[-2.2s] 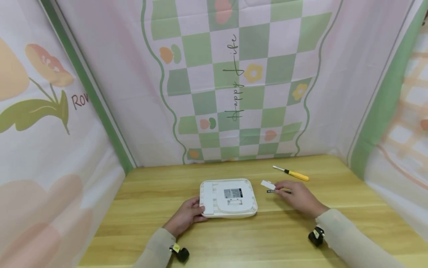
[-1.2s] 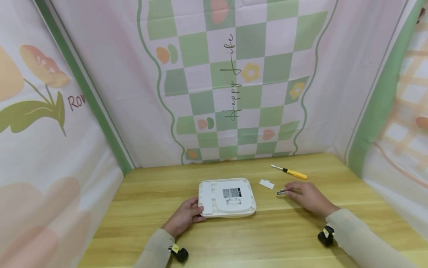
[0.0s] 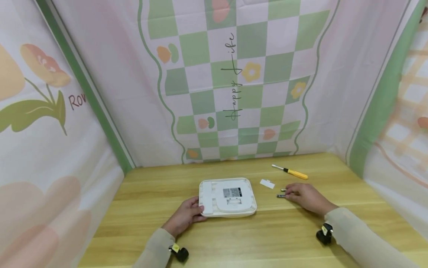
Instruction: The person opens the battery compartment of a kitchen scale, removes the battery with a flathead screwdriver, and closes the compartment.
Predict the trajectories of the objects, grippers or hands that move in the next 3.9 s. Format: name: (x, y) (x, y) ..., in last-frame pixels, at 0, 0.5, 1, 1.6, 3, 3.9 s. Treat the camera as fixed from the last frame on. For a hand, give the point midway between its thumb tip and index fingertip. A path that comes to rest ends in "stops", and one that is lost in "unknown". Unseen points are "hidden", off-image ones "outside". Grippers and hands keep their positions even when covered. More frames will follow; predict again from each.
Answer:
right hand: (294, 196) (295, 196) (294, 195) (293, 194) (280, 179) (275, 180)

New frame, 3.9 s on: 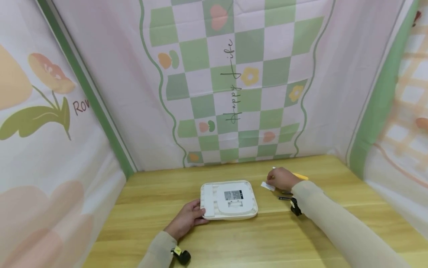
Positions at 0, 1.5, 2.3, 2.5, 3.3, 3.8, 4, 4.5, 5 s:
white plastic battery cover: (267, 186) (269, 186) (268, 183) (266, 182) (263, 184) (257, 185) (254, 187) (249, 191) (245, 195)
right hand: (276, 182) (277, 183) (276, 180) (274, 180) (270, 184) (265, 186) (263, 187) (259, 191) (255, 195)

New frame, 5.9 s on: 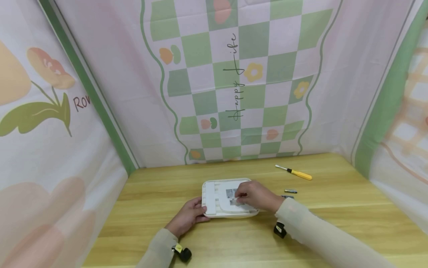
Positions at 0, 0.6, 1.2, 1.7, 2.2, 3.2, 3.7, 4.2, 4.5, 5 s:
right hand: (244, 200) (242, 204) (243, 205) (244, 199) (245, 199) (244, 198) (244, 197) (247, 194) (257, 186) (261, 191)

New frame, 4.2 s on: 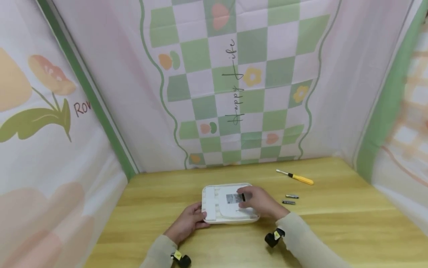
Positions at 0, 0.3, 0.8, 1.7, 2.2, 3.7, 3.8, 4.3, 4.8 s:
white and yellow kitchen scale: (231, 203) (230, 204) (229, 204) (229, 203) (229, 202) (228, 199) (228, 198) stops
left hand: (215, 207) (215, 207) (213, 203) (213, 202) (212, 202) (209, 195) stops
right hand: (247, 198) (258, 191) (261, 196) (256, 199) (256, 192) (263, 191) stops

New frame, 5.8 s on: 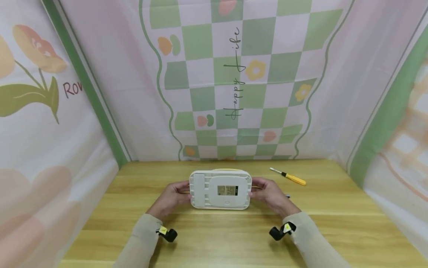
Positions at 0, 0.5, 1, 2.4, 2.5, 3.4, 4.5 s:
white and yellow kitchen scale: (220, 189) (219, 190) (220, 188) (219, 197) (219, 198) (219, 201) (219, 203)
right hand: (256, 188) (254, 188) (254, 188) (254, 187) (254, 187) (253, 192) (250, 195)

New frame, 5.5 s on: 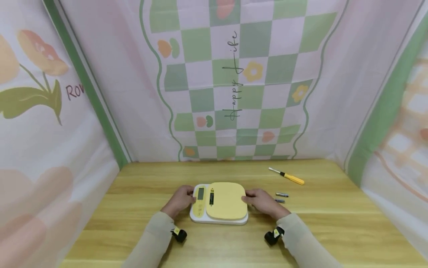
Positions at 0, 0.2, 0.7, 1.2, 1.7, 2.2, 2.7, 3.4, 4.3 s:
left hand: (206, 196) (206, 194) (204, 195) (208, 198) (208, 194) (205, 194) (203, 202) (204, 204) (201, 211)
right hand: (250, 195) (253, 195) (259, 212) (253, 220) (253, 215) (254, 212) (256, 208) (254, 205) (252, 198)

